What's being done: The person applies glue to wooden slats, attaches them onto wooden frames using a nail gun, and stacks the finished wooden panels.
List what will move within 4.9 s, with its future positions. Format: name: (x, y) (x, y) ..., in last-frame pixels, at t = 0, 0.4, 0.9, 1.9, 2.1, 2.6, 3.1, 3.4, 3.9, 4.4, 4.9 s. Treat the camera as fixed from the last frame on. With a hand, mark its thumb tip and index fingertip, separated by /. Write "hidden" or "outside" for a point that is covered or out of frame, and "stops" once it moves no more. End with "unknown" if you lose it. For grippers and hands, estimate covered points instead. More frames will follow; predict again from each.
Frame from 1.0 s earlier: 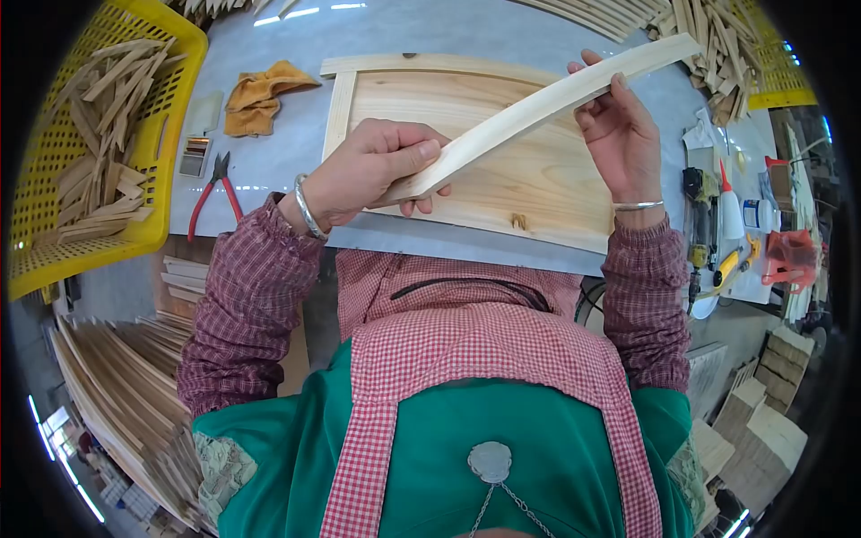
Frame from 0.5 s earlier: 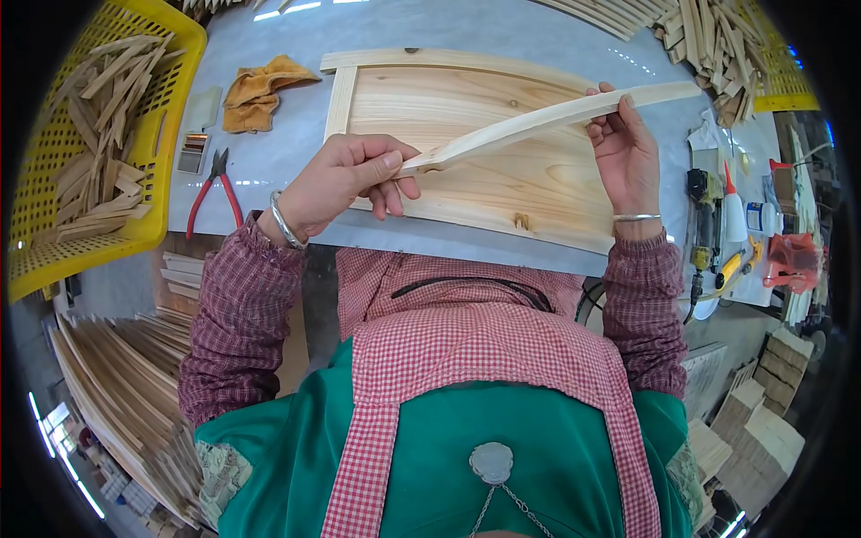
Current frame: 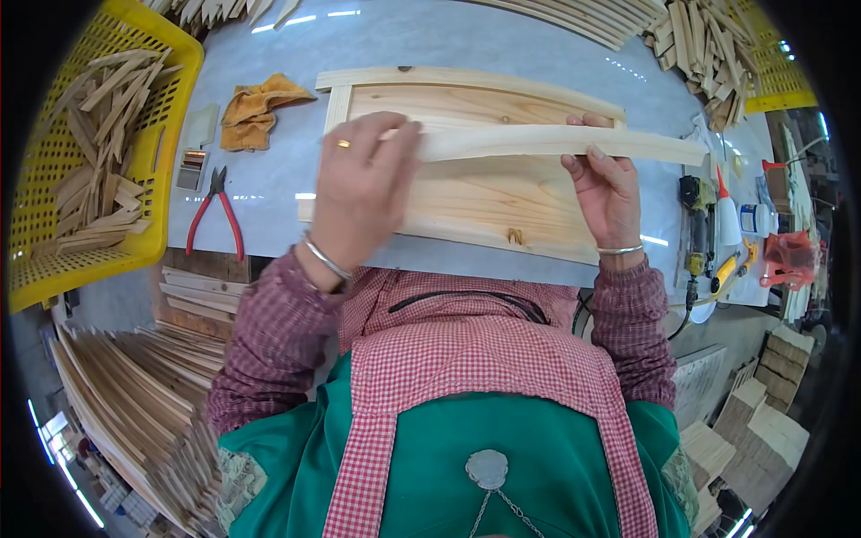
long wooden slat with pointed ends: (531, 139) (516, 159) (553, 159) (514, 166) (496, 168) (500, 182) (503, 189) (502, 183) (484, 157) (482, 155) (523, 145)
left hand: (408, 161)/(415, 131) (524, 175)/(536, 139) (487, 173)/(497, 137) (481, 179)/(490, 152) (474, 184)/(479, 166) (480, 198)/(483, 185) (480, 201)/(478, 183) (490, 195)/(483, 173) (483, 175)/(471, 160) (479, 172)/(466, 158) (483, 171)/(479, 149)
right hand: (593, 149)/(584, 115) (573, 166)/(563, 132) (583, 171)/(569, 138) (580, 179)/(564, 149) (579, 182)/(558, 147) (579, 207)/(568, 164) (576, 190)/(560, 180) (570, 184)/(560, 178) (559, 170)/(541, 159) (560, 170)/(541, 159) (566, 179)/(551, 168)

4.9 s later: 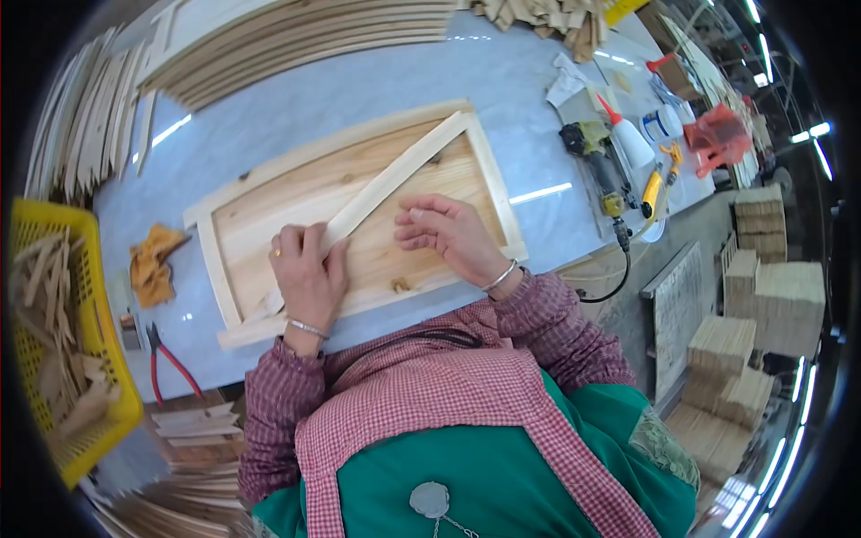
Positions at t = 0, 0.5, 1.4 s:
long wooden slat with pointed ends: (366, 202) (232, 29) (120, 213)
white glue bottle with red nozzle: (630, 141) (630, 132) (642, 112)
left hand: (340, 245)/(326, 228) (247, 203)/(238, 188) (98, 232)/(116, 191)
right hand: (418, 214)/(404, 206) (631, 134)/(643, 122) (667, 126)/(666, 110)

